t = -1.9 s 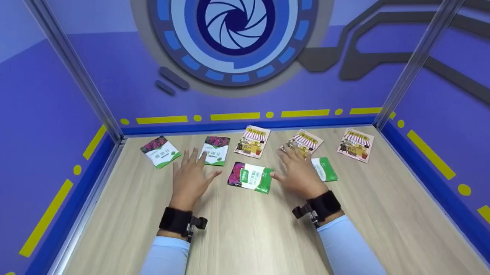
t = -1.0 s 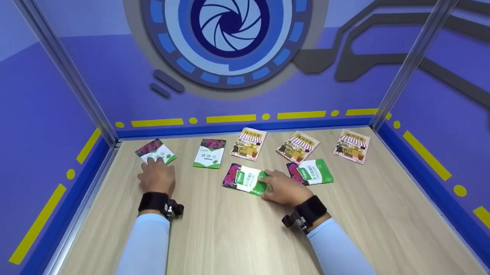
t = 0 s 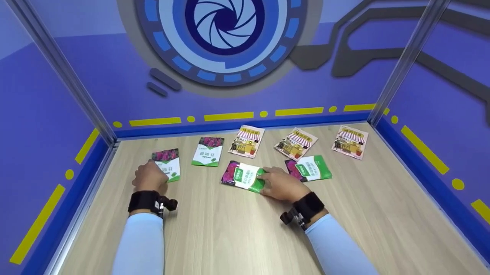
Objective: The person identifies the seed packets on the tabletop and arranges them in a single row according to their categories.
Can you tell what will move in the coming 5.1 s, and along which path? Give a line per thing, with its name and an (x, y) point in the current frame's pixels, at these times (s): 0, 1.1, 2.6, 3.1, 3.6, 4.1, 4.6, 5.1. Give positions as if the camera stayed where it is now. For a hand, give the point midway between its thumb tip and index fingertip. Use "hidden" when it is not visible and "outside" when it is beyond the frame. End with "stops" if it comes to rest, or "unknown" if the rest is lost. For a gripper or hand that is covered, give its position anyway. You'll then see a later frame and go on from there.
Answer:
white and green lupine seed packet: (166, 166) (181, 153) (230, 143) (234, 144) (239, 140) stops
left hand: (164, 177) (177, 164) (226, 160) stops

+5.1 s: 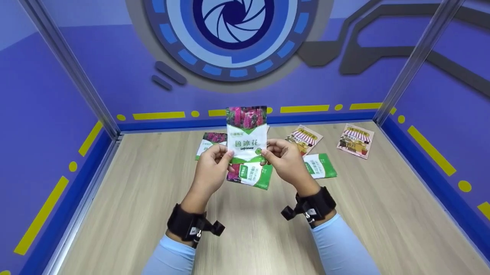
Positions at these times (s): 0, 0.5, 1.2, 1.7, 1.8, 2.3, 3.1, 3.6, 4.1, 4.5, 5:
white and green lupine seed packet: (247, 134) (247, 134) (237, 137) (208, 137) (200, 138) (174, 156) (167, 159) (156, 155) stops
left hand: (236, 156) (236, 156) (226, 154) (200, 151) (192, 152) (166, 166) (182, 172) (173, 171) (172, 171) (172, 171) (193, 165)
right hand: (265, 152) (265, 151) (260, 160) (267, 173) (267, 176) (268, 181) stops

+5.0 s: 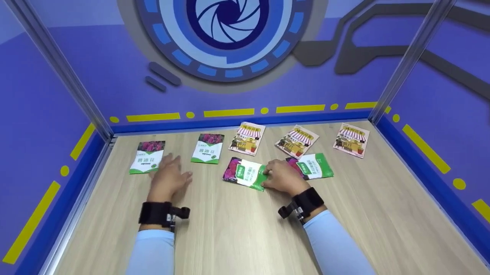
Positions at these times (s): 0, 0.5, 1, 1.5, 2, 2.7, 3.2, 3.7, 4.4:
white and green lupine seed packet: (207, 148) (209, 147) (189, 152) (178, 155) stops
green seed packet with magenta flowers: (246, 173) (246, 173) (246, 173) (246, 173) (246, 173) (246, 173) (245, 173) (246, 174) (229, 172)
left hand: (189, 167) (218, 169) (199, 173) (190, 178) (191, 175) (202, 173) (234, 178) (242, 186) (233, 187)
right hand: (265, 183) (265, 183) (265, 182) (265, 182) (265, 182) (265, 182) (265, 182) (263, 183) (248, 195)

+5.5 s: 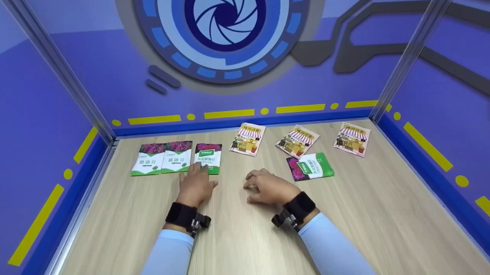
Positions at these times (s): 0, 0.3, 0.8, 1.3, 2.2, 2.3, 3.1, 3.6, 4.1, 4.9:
green seed packet with magenta flowers: (310, 167) (310, 167) (310, 167) (310, 167) (310, 167) (310, 167) (310, 167) (308, 166) (278, 176) (262, 179)
right hand: (249, 197) (249, 197) (249, 197) (249, 196) (249, 196) (249, 195) (274, 171) (306, 174) (283, 181) (270, 181)

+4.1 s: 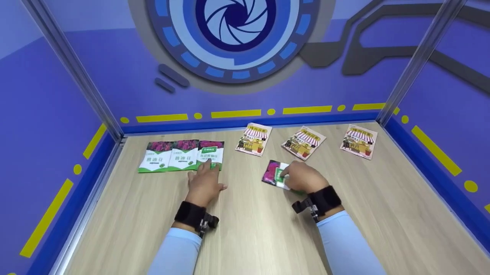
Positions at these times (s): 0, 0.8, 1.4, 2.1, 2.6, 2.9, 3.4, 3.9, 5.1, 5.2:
green seed packet with magenta flowers: (284, 176) (269, 179) (250, 174) (248, 170) (246, 168) (243, 163) (238, 156) stops
pink seed packet with shop illustration: (254, 139) (254, 139) (254, 139) (254, 139) (272, 149) (271, 154) (272, 154) (272, 154) (270, 152) (266, 152)
left hand: (225, 178) (228, 179) (254, 188) (255, 191) (253, 190) (252, 189) (247, 177) stops
right hand: (289, 182) (276, 181) (261, 182) (257, 162) (277, 171) (283, 175) (284, 176) (284, 176) (277, 173) (275, 173)

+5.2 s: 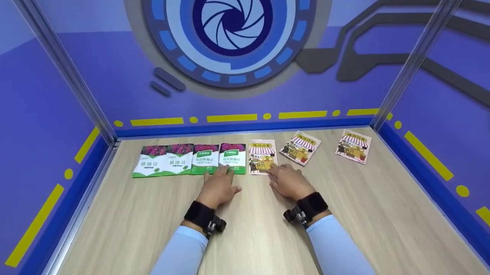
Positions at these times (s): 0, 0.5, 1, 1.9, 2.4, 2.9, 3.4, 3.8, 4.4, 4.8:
pink seed packet with shop illustration: (300, 148) (300, 148) (300, 148) (300, 148) (299, 148) (292, 152) (287, 154) stops
right hand: (271, 177) (268, 178) (267, 180) (284, 167) (292, 171) (294, 172) (291, 176) (289, 176) (289, 174) (298, 168)

